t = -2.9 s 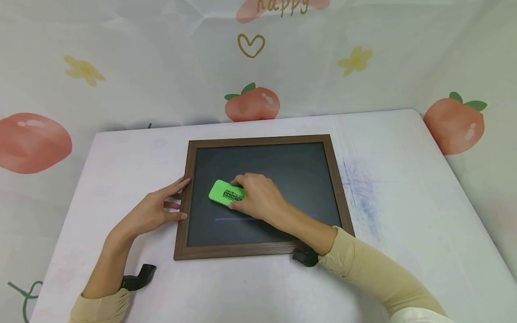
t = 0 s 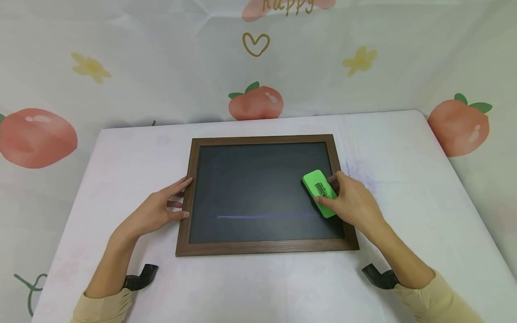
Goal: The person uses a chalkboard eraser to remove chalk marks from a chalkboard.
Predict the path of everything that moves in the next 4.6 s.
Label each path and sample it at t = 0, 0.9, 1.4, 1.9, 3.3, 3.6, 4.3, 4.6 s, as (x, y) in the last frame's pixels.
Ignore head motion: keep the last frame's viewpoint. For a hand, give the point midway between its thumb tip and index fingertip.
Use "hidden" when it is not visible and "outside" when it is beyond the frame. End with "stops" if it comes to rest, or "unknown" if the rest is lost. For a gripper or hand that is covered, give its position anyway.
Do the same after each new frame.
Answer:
green chalkboard eraser: (321, 193) (308, 201) (295, 203) (285, 203) (237, 212) (225, 215) (214, 223) (222, 215)
right hand: (323, 193) (309, 202) (294, 204) (283, 205) (235, 214) (223, 217) (213, 225) (223, 219)

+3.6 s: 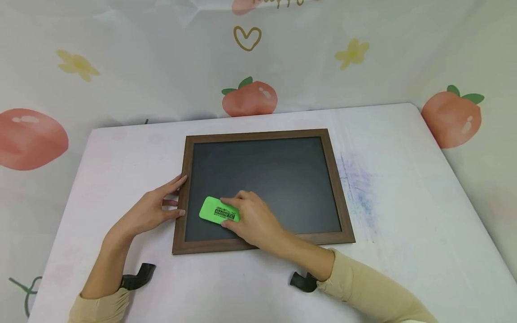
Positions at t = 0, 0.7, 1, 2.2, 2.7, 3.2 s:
green chalkboard eraser: (220, 213) (209, 220) (217, 212) (275, 199) (295, 194) (301, 187)
right hand: (218, 215) (208, 223) (218, 216) (275, 202) (294, 197) (301, 189)

